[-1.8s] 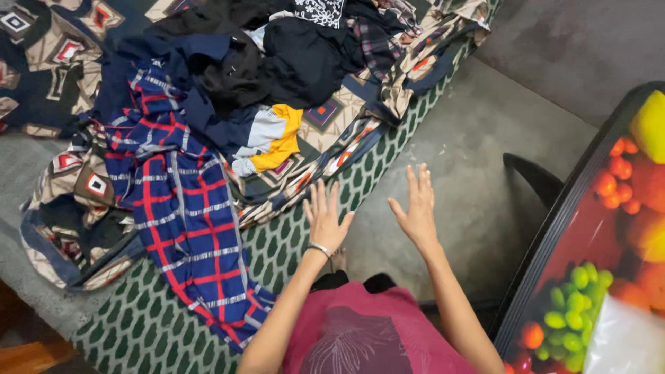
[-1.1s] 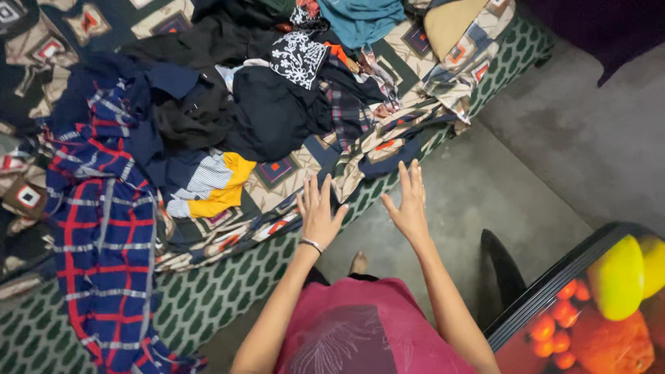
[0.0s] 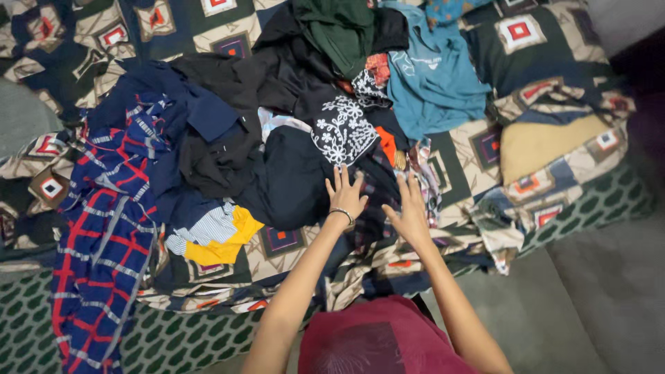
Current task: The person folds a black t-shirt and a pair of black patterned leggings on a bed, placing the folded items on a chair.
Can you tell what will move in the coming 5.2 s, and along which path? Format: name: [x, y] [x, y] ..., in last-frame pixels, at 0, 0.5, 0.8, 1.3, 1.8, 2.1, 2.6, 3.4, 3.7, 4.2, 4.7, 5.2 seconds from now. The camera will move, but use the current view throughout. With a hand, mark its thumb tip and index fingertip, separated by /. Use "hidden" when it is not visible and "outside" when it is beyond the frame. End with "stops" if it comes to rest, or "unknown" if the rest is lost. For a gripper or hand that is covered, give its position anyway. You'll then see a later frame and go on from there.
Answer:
black leggings with white floral cuffs: [312, 91] [299, 96] [300, 94] [336, 102] [347, 111] [392, 134] [401, 135] [390, 159] [414, 151] [391, 145] [396, 152] [396, 158]
left hand: [366, 198]/[359, 173] [340, 166]/[337, 165] [344, 167]/[334, 157] [407, 170]/[408, 163] [374, 153]/[373, 140] [438, 207]/[439, 197] [408, 150]/[398, 130] [383, 153]/[387, 141] [413, 177]/[412, 145] [389, 158]/[364, 142] [347, 154]/[345, 153] [372, 148]/[389, 144]
right hand: [384, 207]/[401, 174] [391, 189]/[396, 158] [389, 191]/[389, 162] [401, 166]/[396, 143] [414, 171]/[409, 172] [419, 146]/[409, 132] [431, 188]/[420, 179] [427, 193]/[411, 181] [454, 138]/[423, 143] [430, 153]/[420, 129] [457, 133]/[449, 116] [425, 165]/[417, 161]

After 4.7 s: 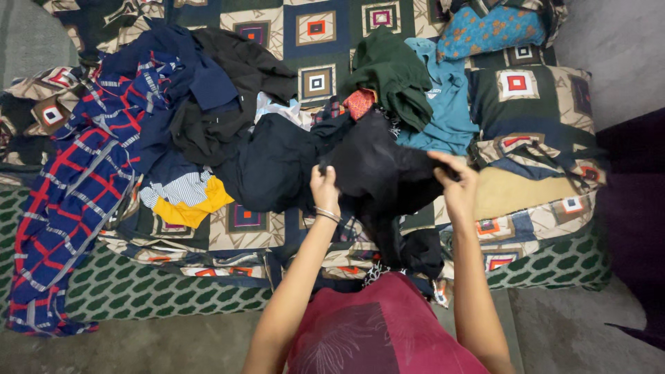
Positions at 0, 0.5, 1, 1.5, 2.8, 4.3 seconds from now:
black leggings with white floral cuffs: [382, 179] [379, 184] [363, 191] [374, 191] [367, 190] [355, 177]
left hand: [332, 167]/[330, 166] [352, 168]/[371, 168] [347, 174]/[353, 166] [360, 202]/[349, 160] [336, 182]/[334, 162] [342, 205]/[336, 162]
right hand: [433, 173]/[428, 156] [394, 196]/[388, 190] [377, 189]/[387, 161] [403, 165]/[395, 150] [408, 177]/[392, 160] [356, 191]/[350, 175]

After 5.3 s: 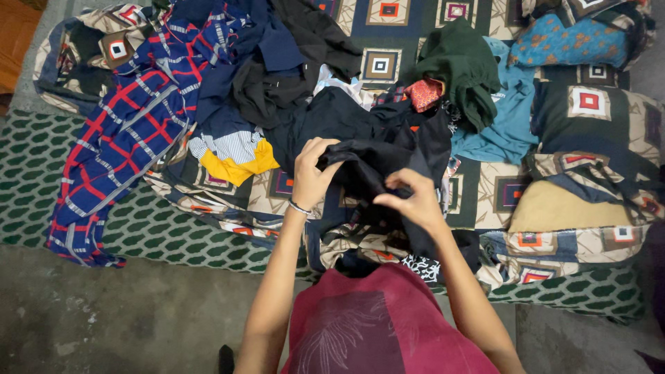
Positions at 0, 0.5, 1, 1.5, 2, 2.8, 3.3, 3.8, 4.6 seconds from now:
black leggings with white floral cuffs: [379, 177] [373, 185] [362, 185] [383, 168] [404, 169] [375, 179] [373, 173] [361, 177] [366, 177]
left hand: [342, 161]/[337, 144] [318, 175]/[328, 161] [300, 176]/[303, 163] [313, 174]/[317, 169] [359, 182]/[360, 163] [322, 163]/[322, 155] [316, 159]/[315, 150] [304, 160]/[303, 151] [300, 162]/[303, 154]
right hand: [380, 199]/[392, 184] [403, 170]/[399, 164] [381, 175]/[384, 171] [429, 139]/[431, 130] [364, 178]/[364, 169] [410, 149]/[409, 142] [366, 191]/[377, 173] [408, 178]/[401, 168] [423, 172]/[419, 163]

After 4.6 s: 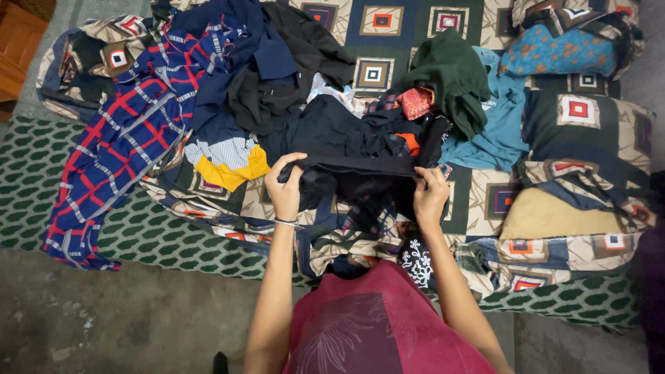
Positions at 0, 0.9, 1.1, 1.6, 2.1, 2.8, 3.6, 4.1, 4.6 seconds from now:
black leggings with white floral cuffs: [364, 182] [372, 193] [372, 191] [373, 185] [351, 177] [342, 180] [322, 164] [328, 164] [353, 169]
left hand: [299, 167]/[302, 159] [355, 178]/[360, 167] [346, 170]/[347, 161] [330, 158]/[330, 149] [309, 136]/[305, 133] [301, 149]/[297, 143] [354, 220]/[346, 189] [376, 212]/[390, 198] [432, 229]/[442, 201]
right hand: [421, 177]/[417, 169] [363, 180]/[368, 175] [381, 165]/[382, 154] [411, 145]/[411, 141] [373, 199]/[378, 198] [383, 204]/[391, 194] [374, 212]/[373, 201] [418, 222]/[422, 200] [470, 221]/[470, 205]

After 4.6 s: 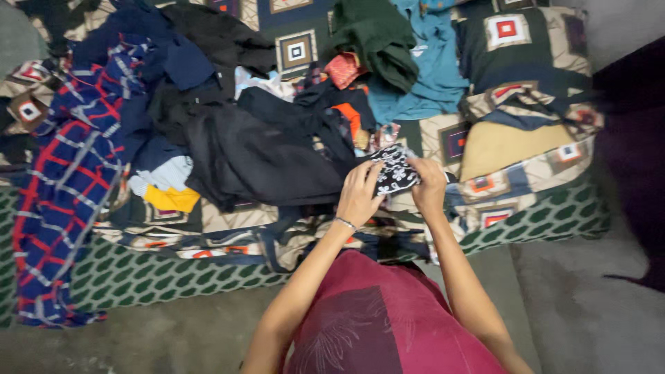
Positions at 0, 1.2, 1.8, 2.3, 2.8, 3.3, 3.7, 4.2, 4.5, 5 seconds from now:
black leggings with white floral cuffs: [286, 158] [322, 157] [322, 153] [324, 149] [322, 152] [322, 154] [336, 166] [362, 176] [347, 177] [351, 174]
left hand: [379, 195]/[379, 165] [446, 198]/[443, 171] [450, 169]/[460, 138] [439, 146]/[446, 124] [448, 189]/[466, 168] [457, 196]/[469, 173] [420, 189]/[442, 165] [469, 206]/[497, 184] [419, 227]/[437, 207] [369, 212]/[368, 207]
right hand: [416, 175]/[410, 160] [463, 162]/[449, 159] [454, 177]/[452, 162] [466, 163]/[453, 157] [462, 168]/[454, 157] [460, 169]/[455, 158] [490, 170]/[488, 155] [546, 162]/[550, 145] [533, 181]/[540, 164] [422, 205]/[416, 195]

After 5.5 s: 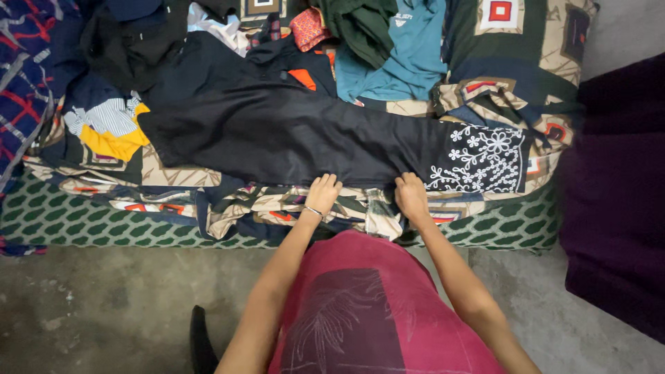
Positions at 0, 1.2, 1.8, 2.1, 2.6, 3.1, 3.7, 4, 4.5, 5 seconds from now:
black leggings with white floral cuffs: [327, 140] [315, 141] [321, 146] [326, 145] [316, 143] [312, 144] [301, 157] [304, 166] [306, 152] [326, 148]
left hand: [336, 191]/[337, 187] [319, 193]/[317, 182] [246, 179]/[241, 180] [259, 178]/[257, 179] [224, 168]/[229, 162] [201, 170]/[209, 164] [158, 175]/[159, 166] [166, 196]/[156, 185] [189, 162]/[178, 147] [219, 144]/[215, 137]
right hand: [398, 189]/[397, 185] [373, 191]/[372, 185] [281, 194]/[280, 192] [285, 179]/[283, 182] [283, 182]/[281, 183] [255, 178]/[249, 178] [252, 189]/[252, 184] [244, 206]/[247, 197] [258, 169]/[262, 173] [266, 119]/[272, 105]

